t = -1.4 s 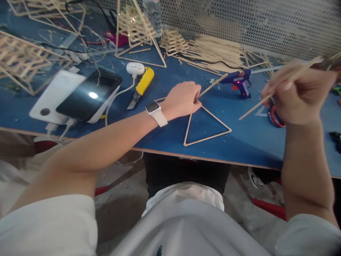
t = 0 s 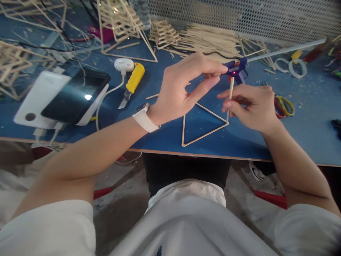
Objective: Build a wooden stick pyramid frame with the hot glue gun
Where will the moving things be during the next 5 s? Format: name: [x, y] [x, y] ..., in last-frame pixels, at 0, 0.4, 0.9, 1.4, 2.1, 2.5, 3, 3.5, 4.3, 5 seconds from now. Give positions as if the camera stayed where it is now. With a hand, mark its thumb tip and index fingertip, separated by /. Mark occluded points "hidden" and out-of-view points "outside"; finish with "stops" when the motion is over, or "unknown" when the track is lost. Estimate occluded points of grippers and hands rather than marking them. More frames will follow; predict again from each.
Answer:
thin wooden stick: [230, 98] [229, 100] [228, 100] [229, 102] [229, 103] [230, 103] [229, 103] [235, 93] [218, 102] [215, 103]
left hand: [216, 82]/[227, 74] [218, 82]/[233, 76] [222, 82]/[229, 84] [223, 81]/[234, 85] [220, 84]/[224, 82] [221, 81]/[231, 84] [224, 82]/[228, 84] [217, 100]/[227, 66] [192, 92]/[198, 96] [189, 106]/[190, 105]
right hand: [222, 105]/[218, 99] [217, 112]/[214, 96] [217, 109]/[214, 98] [218, 109]/[212, 101] [218, 108]/[211, 101] [218, 109]/[212, 101] [219, 111]/[213, 102] [228, 109]/[230, 108] [218, 106]/[216, 105] [216, 108]/[215, 106]

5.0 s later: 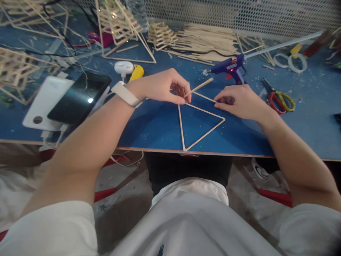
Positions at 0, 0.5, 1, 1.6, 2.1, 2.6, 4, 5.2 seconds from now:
blue hot glue gun: [231, 67] [231, 66] [229, 64] [229, 62] [232, 59] [244, 50] [266, 51] [276, 59]
left hand: [188, 105]/[188, 103] [180, 106]/[184, 104] [197, 99]/[199, 100] [198, 99]/[198, 100] [197, 99]/[198, 100] [197, 99]/[197, 101] [192, 90]/[196, 91] [189, 94]/[191, 99]
right hand: [214, 106]/[214, 104] [235, 79]/[244, 64] [227, 75]/[235, 70] [231, 73]/[235, 66] [231, 72]/[242, 65] [245, 65]/[249, 57] [254, 63]/[269, 53] [271, 68]/[263, 80]

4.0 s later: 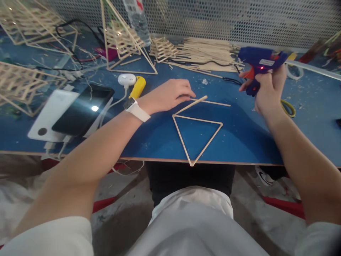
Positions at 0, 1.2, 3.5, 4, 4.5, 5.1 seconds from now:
thin wooden stick: [212, 102] [207, 106] [201, 96] stops
blue hot glue gun: [262, 62] [273, 72] [250, 105] [247, 102] [243, 95] [241, 87]
left hand: [192, 98]/[195, 99] [189, 103]/[191, 107] [190, 122]/[183, 120] [195, 125]/[181, 129] stops
right hand: [252, 73]/[266, 63] [268, 79]/[262, 89] [242, 108]/[249, 115] [238, 103]/[241, 112] [238, 96]/[233, 107] [239, 87]/[236, 101]

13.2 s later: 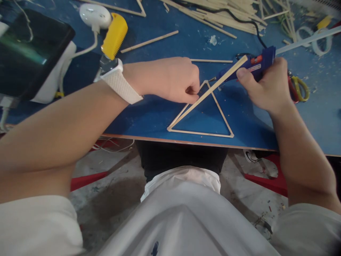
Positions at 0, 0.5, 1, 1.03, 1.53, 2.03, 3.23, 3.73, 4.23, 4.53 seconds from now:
thin wooden stick: [209, 60] [209, 60] [209, 60] [209, 60] [209, 60] [209, 60] [206, 64] [272, 3] [248, 42] [243, 44]
blue hot glue gun: hidden hidden [269, 54] [267, 54] [261, 34] [248, 35] [253, 33] stops
left hand: [196, 99]/[190, 109] [195, 100]/[190, 109] [196, 100]/[188, 106] [196, 100]/[187, 106] [196, 99]/[179, 100] [194, 98]/[178, 101] [196, 100]/[179, 103] [197, 86]/[186, 91] [204, 80]/[204, 79] [202, 87]/[205, 80]

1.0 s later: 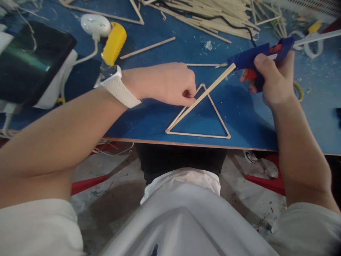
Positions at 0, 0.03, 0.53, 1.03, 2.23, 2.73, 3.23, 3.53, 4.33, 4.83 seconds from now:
thin wooden stick: [204, 65] [204, 65] [204, 65] [204, 65] [202, 68] [259, 13] [240, 48] [234, 49] [235, 50] [238, 43]
blue hot glue gun: [261, 58] [259, 58] [254, 39] [241, 39] [245, 38] stops
left hand: [193, 102]/[185, 108] [193, 102]/[185, 108] [193, 101]/[177, 103] [191, 100]/[176, 104] [194, 102]/[177, 105] [194, 88]/[183, 94] [201, 83]/[201, 82] [199, 89]/[201, 82] stops
right hand: [256, 55]/[252, 68] [254, 56]/[250, 70] [243, 43]/[245, 53] [235, 45]/[238, 52] [214, 67]/[208, 70] [223, 57]/[225, 55] [213, 73]/[210, 68] [213, 79]/[208, 70] [215, 80]/[209, 70] [214, 77]/[214, 69]

